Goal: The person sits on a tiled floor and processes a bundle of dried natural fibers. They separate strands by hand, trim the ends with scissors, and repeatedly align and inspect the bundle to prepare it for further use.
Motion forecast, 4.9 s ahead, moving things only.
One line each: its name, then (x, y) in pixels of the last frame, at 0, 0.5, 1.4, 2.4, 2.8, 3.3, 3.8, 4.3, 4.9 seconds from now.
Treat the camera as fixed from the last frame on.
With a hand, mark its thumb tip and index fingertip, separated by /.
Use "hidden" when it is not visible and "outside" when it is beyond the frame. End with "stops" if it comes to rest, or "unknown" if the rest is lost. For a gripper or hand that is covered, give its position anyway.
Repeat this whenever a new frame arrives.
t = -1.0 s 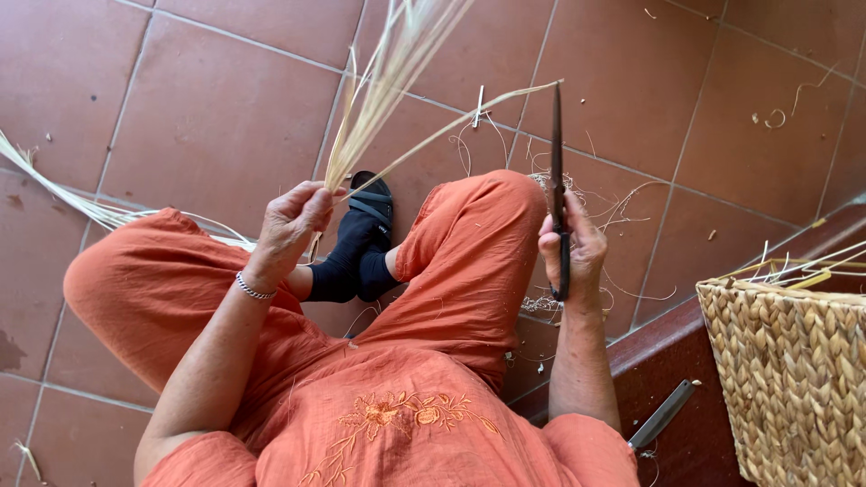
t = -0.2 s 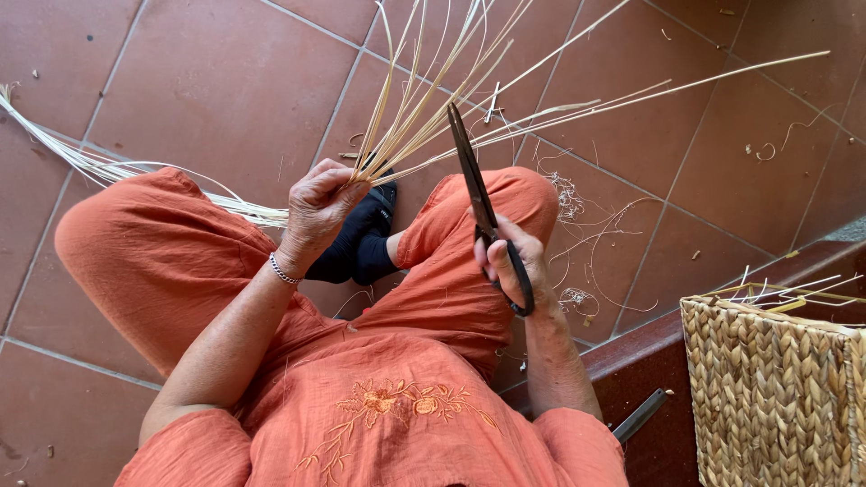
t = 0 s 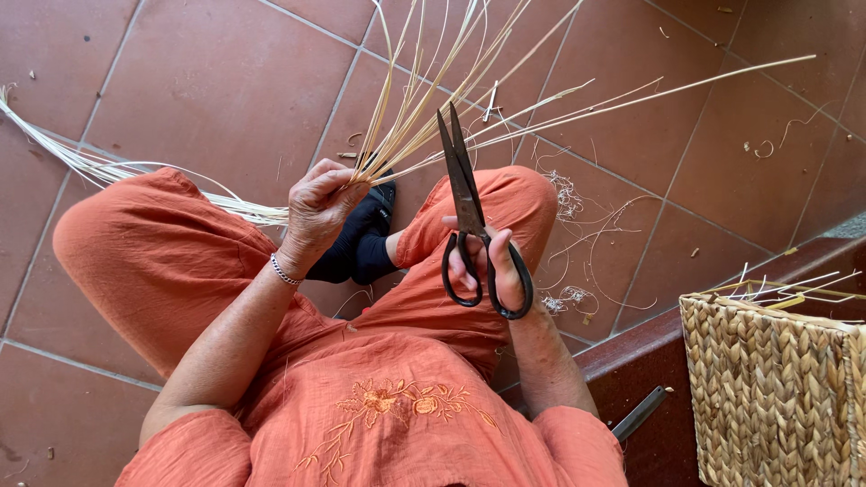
large black-handled scissors: (470, 216) (498, 200) (535, 192) (601, 208) (483, 149) (599, 113) (698, 125) (708, 134) (732, 151)
bundle of long pale dried fibers: (355, 179) (349, 184) (343, 189) (363, 174) (436, 161) (432, 173) (446, 196) (432, 195) (415, 187)
left hand: (367, 189)/(365, 175) (365, 193)/(362, 180) (358, 197)/(355, 185) (364, 175)/(360, 142) (429, 165)/(431, 153) (385, 123)/(382, 100) (325, 209)/(342, 140) (375, 218)/(365, 216) (343, 173)/(347, 186)
right hand: (509, 233)/(448, 221) (535, 217)/(468, 204) (579, 213)/(501, 187) (548, 210)/(575, 181) (448, 174)/(470, 150) (566, 113)/(564, 117) (693, 116)/(673, 128) (711, 113)/(690, 125) (729, 134)/(714, 141)

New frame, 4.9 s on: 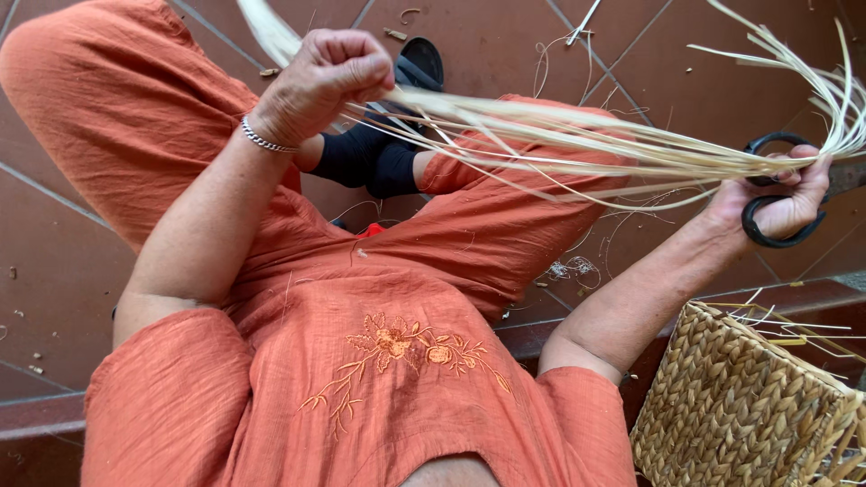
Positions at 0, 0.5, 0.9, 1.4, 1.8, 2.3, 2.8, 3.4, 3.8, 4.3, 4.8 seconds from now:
large black-handled scissors: (825, 184) (845, 238) (841, 244) outside (856, 33) outside outside outside outside outside outside
bundle of long pale dried fibers: (460, 112) (481, 142) (503, 137) (413, 32) outside outside outside outside outside outside outside
left hand: (385, 72)/(385, 89) (278, 50)/outside (424, 181)/(459, 84) (357, 41)/(376, 24) outside outside outside outside outside outside outside
right hand: (834, 163)/(812, 165) outside outside outside (835, 38)/outside outside outside outside outside outside outside

